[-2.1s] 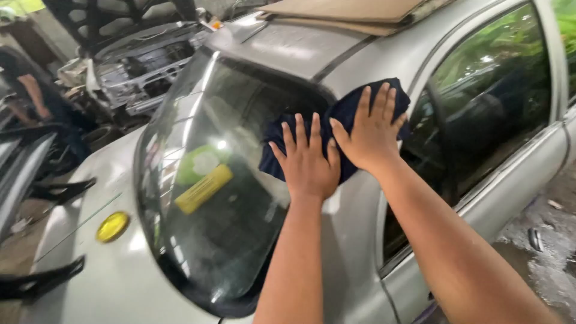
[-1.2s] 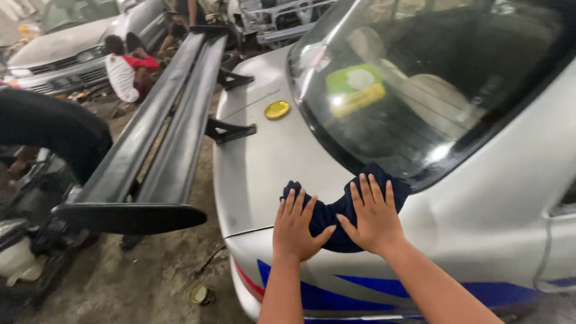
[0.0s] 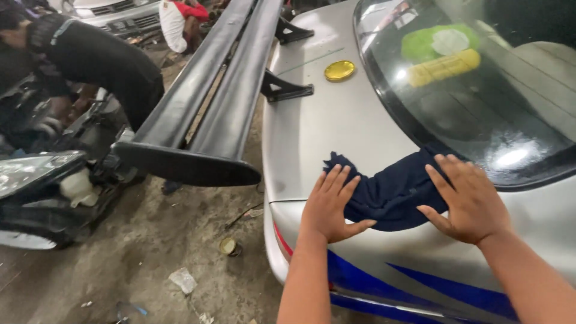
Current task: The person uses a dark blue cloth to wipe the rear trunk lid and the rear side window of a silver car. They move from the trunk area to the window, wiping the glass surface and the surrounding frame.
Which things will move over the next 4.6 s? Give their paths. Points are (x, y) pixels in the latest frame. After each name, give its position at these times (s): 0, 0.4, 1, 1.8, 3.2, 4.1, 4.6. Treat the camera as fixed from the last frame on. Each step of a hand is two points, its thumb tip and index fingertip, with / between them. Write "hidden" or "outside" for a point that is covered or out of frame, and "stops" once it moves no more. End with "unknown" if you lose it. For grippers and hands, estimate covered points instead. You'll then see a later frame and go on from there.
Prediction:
dark blue cloth: (392, 191) (377, 200) (390, 184) (382, 185) (382, 181) (377, 178) (390, 175)
left hand: (373, 221)/(359, 176) (371, 216)/(357, 175) (371, 213)/(355, 177) (368, 209)/(351, 177) (361, 203)/(344, 178) (358, 200)/(343, 178) (354, 199)/(343, 178)
right hand: (421, 208)/(429, 166) (413, 252)/(394, 203) (415, 200)/(424, 168) (410, 194)/(412, 170) (414, 186)/(420, 176) (407, 191)/(410, 188) (431, 174)/(436, 181)

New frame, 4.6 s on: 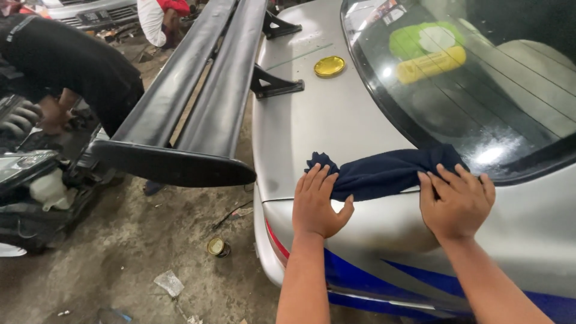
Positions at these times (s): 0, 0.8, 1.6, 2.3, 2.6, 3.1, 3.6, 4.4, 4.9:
dark blue cloth: (385, 173) (372, 178) (380, 175) (377, 175) (376, 175) (376, 175) (375, 176) (333, 162) (309, 124)
left hand: (350, 197)/(337, 176) (349, 196)/(336, 176) (348, 197)/(335, 176) (347, 196)/(334, 176) (347, 196)/(334, 176) (347, 196)/(334, 177) (346, 196)/(334, 177) (335, 183)/(321, 171) (309, 140)/(296, 132)
right hand: (426, 171)/(431, 177) (400, 189)/(404, 189) (411, 181)/(417, 184) (415, 179)/(418, 183) (413, 177)/(418, 179) (412, 177)/(418, 179) (411, 177)/(416, 181) (340, 192)/(334, 166) (314, 146)/(309, 130)

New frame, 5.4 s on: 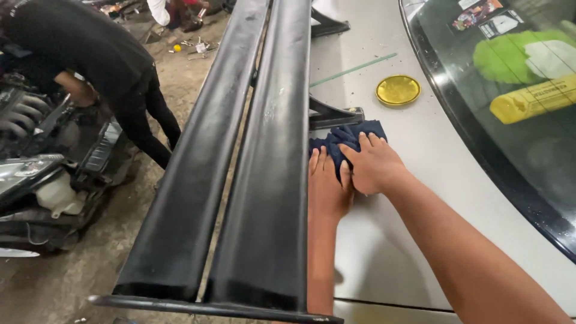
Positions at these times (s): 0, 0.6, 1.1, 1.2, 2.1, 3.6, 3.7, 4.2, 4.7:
dark blue cloth: (346, 146) (401, 242) outside outside outside outside outside outside outside
left hand: (344, 164)/(331, 156) (401, 258)/(376, 254) (425, 317)/(426, 292) (432, 321)/(429, 291) (438, 319)/(424, 289) outside/(420, 290) outside/(419, 290) outside/(415, 288) outside/(414, 290)
right hand: (355, 167)/(343, 147) (381, 275)/(398, 257) outside/(424, 312) outside/(429, 322) outside outside outside outside outside/(449, 321)

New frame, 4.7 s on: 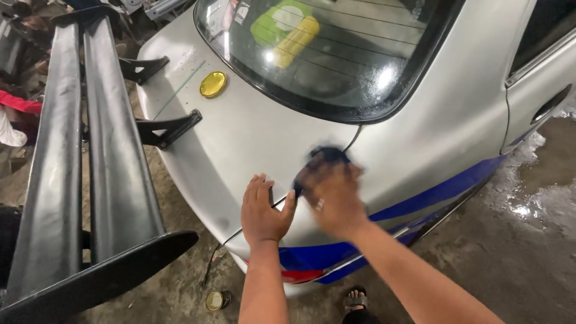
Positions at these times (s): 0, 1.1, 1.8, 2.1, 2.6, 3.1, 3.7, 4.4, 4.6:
dark blue cloth: (325, 171) (367, 150) (332, 175) (356, 143) (347, 166) (314, 180) (327, 169) (313, 182) (335, 186)
left hand: (294, 192)/(272, 185) (288, 189)/(272, 185) (287, 190)/(272, 185) (286, 190)/(271, 186) (286, 191)/(272, 185) (282, 194)/(272, 185) (281, 191)/(272, 184) stops
right hand: (306, 202)/(305, 189) (343, 170)/(344, 146) (320, 207)/(312, 187) (336, 167)/(334, 145) (340, 194)/(329, 172) (300, 211)/(292, 190) (311, 196)/(306, 177) (298, 209)/(290, 191) (329, 212)/(317, 190)

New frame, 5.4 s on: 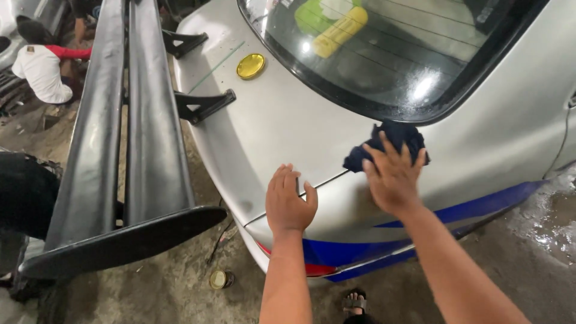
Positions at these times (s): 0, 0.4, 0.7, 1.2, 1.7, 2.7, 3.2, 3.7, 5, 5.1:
dark blue cloth: (389, 148) (379, 188) (386, 154) (401, 140) (397, 164) (350, 178) (384, 133) (406, 156) (406, 146) (398, 142)
right hand: (366, 164)/(365, 149) (377, 215)/(358, 198) (362, 176)/(360, 157) (380, 161)/(378, 140) (381, 187)/(376, 163) (330, 209)/(321, 190) (357, 152)/(360, 131) (385, 172)/(391, 150) (384, 167)/(385, 144) (372, 166)/(378, 139)

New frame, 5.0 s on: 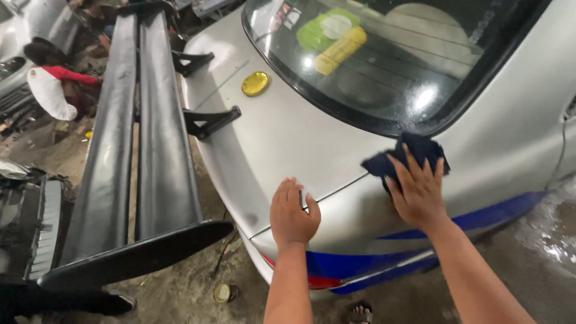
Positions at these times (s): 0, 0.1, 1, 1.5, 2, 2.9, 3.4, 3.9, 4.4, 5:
dark blue cloth: (409, 159) (401, 155) (360, 200) (394, 167) (409, 161) (365, 180) (405, 152) (396, 172) (373, 210) (365, 209)
right hand: (388, 180)/(389, 157) (376, 178)/(381, 152) (341, 230)/(334, 204) (365, 189)/(372, 160) (386, 184)/(391, 160) (340, 213)/(343, 179) (370, 174)/(388, 141) (374, 202)/(381, 170) (358, 249)/(355, 216) (350, 247)/(345, 212)

